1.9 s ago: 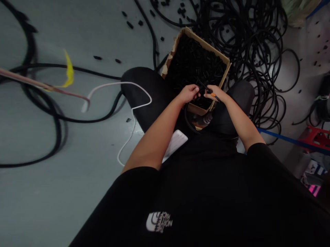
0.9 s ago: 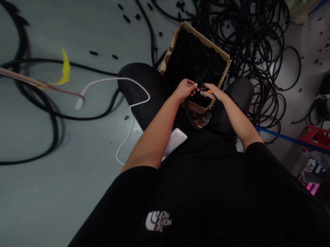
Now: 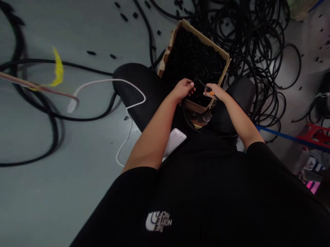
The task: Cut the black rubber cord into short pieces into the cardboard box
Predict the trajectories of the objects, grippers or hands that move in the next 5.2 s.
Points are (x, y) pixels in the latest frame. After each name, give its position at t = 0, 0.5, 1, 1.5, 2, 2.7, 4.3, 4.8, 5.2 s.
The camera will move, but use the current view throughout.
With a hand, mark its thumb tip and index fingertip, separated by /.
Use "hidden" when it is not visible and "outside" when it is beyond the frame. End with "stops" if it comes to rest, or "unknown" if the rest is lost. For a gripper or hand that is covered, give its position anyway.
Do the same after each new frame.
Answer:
black scissors with orange trim: (209, 91) (202, 116) (196, 129) (196, 123) (193, 125) (185, 132) (188, 131) (193, 128) (200, 126)
long black rubber cord: (184, 110) (191, 101) (178, 100) (182, 98) (177, 96) (164, 98) (167, 98) (178, 99) (191, 98)
left hand: (197, 84)/(193, 84) (194, 72)/(192, 74) (185, 88)/(184, 86) (199, 87)/(201, 86) (202, 83)/(202, 81) (182, 96)/(181, 94) unknown
right hand: (203, 94)/(206, 92) (185, 115)/(192, 116) (176, 132)/(179, 130) (179, 118)/(180, 124) (175, 117)/(176, 123) (162, 129)/(167, 130) (166, 126)/(170, 128) (172, 120)/(177, 125) (182, 118)/(182, 122)

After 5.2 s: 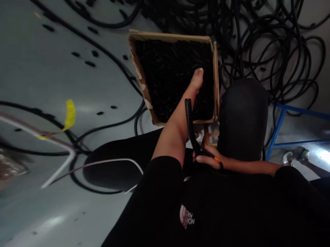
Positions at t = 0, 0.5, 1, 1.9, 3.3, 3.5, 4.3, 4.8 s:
black scissors with orange trim: (212, 156) (214, 156) (202, 151) (210, 111) (203, 100) (203, 99) (202, 90) (197, 68)
long black rubber cord: (191, 128) (190, 128) (176, 136) hidden (187, 131) (188, 132) (177, 132) (123, 136)
right hand: (191, 164)/(194, 157) (193, 163)/(195, 156) (179, 161)/(186, 151) (201, 116)/(202, 113) (200, 105)/(203, 104) (199, 104)/(203, 103) (194, 94)/(198, 96) (172, 78)/(187, 73)

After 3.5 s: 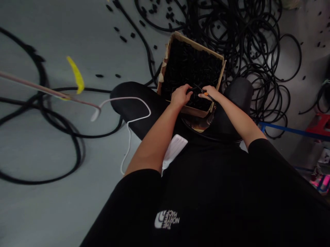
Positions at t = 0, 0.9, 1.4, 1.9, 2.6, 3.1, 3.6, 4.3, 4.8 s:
black scissors with orange trim: (204, 93) (208, 82) (213, 62) (212, 63) (201, 83) (201, 86) (204, 87) (203, 89) (205, 87)
long black rubber cord: (180, 118) (177, 105) (144, 77) (158, 93) (172, 109) (170, 110) (168, 111) (175, 111) (172, 111)
left hand: (191, 93)/(192, 89) (186, 65)/(183, 63) (143, 1)/(169, 30) unknown
right hand: (200, 96)/(204, 95) (201, 84)/(204, 85) (194, 61)/(204, 63) (193, 61)/(199, 63) (187, 84)/(190, 80) (193, 88)/(196, 88) (197, 90)/(200, 89) (193, 91)/(195, 88) (195, 91)/(200, 90)

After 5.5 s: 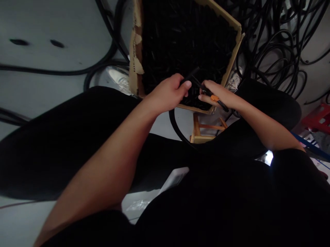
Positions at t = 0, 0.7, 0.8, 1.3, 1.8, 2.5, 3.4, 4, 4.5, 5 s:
black scissors with orange trim: (209, 94) (209, 96) (210, 99) (206, 97) (209, 88) stops
long black rubber cord: (174, 124) (168, 126) (171, 124) (180, 124) (180, 122) (183, 119) (180, 124) (183, 122) (186, 122) (180, 120)
left hand: (189, 84)/(186, 91) (191, 90)/(184, 94) (191, 92)/(184, 94) (196, 97)/(193, 99) (197, 88)/(190, 87) (196, 79)/(194, 86) (193, 93)/(191, 88) (197, 84)/(193, 89) (197, 90)/(194, 90) (196, 92)/(191, 93)
right hand: (196, 99)/(198, 94) (202, 101)/(208, 99) (202, 103)/(208, 101) (196, 100)/(195, 96) (196, 95)/(203, 93) (199, 93)/(200, 88) (202, 95)/(207, 95) (193, 95)/(198, 91) (199, 95)/(205, 93) (195, 98)/(200, 92)

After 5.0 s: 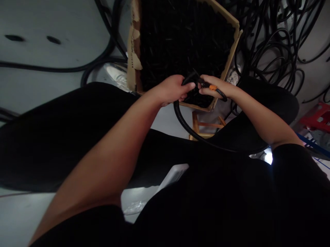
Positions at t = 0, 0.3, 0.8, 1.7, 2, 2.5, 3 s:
black scissors with orange trim: (208, 85) (206, 88) (206, 84) (206, 84) (207, 82) (209, 80) (213, 78)
long black rubber cord: (179, 117) (180, 120) (185, 115) (183, 119) (186, 116) (188, 114) (183, 117)
left hand: (194, 88)/(190, 89) (198, 94)/(194, 90) (196, 91)/(193, 88) (196, 83)/(192, 88) (195, 84)/(192, 86) (196, 81)/(190, 86) (192, 83)/(191, 82)
right hand: (194, 94)/(199, 89) (195, 96)/(197, 89) (199, 88)/(203, 87) (195, 90)/(199, 86) (195, 89)/(202, 87) (192, 86)/(203, 85) (203, 85)/(205, 83)

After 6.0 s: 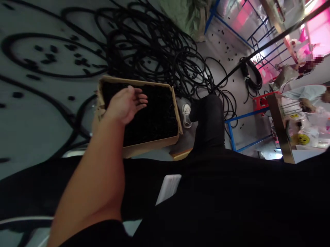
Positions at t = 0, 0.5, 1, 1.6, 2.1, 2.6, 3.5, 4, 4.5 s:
black scissors with orange trim: hidden hidden (216, 98) hidden hidden (180, 153) (177, 145) (176, 143) (175, 135)
long black rubber cord: hidden hidden (191, 135) (131, 129) (105, 127) (127, 124) (130, 138) (124, 140) hidden
left hand: (146, 83)/(142, 94) (158, 108)/(153, 110) (165, 129)/(160, 132) (89, 98)/(112, 102) outside/(53, 99) (93, 93)/(111, 93) (105, 96)/(124, 99) (113, 102)/(125, 102) unknown

